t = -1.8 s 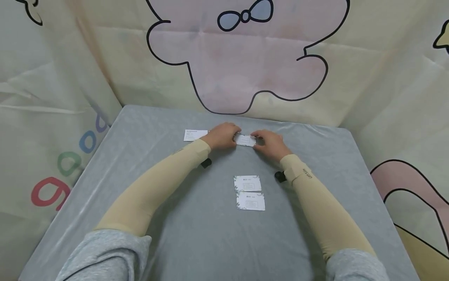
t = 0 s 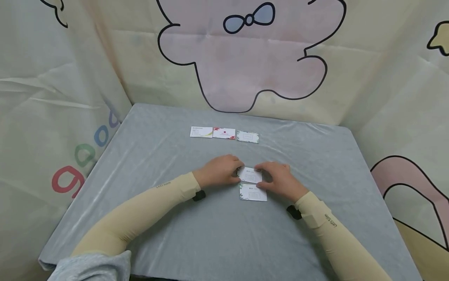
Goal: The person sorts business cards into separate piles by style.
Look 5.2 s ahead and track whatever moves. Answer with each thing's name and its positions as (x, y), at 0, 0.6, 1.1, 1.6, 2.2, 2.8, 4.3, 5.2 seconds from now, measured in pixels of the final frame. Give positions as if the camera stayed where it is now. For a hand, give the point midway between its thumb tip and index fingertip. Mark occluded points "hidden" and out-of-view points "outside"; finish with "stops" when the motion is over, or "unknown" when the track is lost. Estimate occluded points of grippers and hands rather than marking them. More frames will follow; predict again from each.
white business card with green leaf border: (250, 175) (249, 145) (248, 136) (248, 136) (247, 136) (247, 136) hidden hidden
white business card with green leaf border: (253, 193) (253, 193) (253, 193) (253, 193) (253, 193) (254, 191) (249, 147) (248, 138)
left hand: (244, 175) (243, 145) (244, 133) (243, 134) (244, 149) (248, 191) (243, 145) (243, 135)
right hand: (260, 177) (258, 147) (256, 135) (257, 136) (263, 147) (264, 193) (260, 149) (257, 138)

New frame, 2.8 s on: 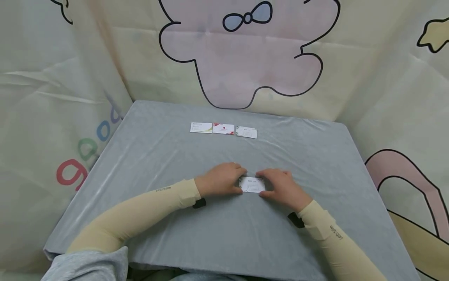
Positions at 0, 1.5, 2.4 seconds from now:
white business card with green leaf border: (253, 185) (248, 143) (247, 134)
left hand: (247, 184) (242, 140) (242, 131)
right hand: (262, 186) (258, 144) (255, 133)

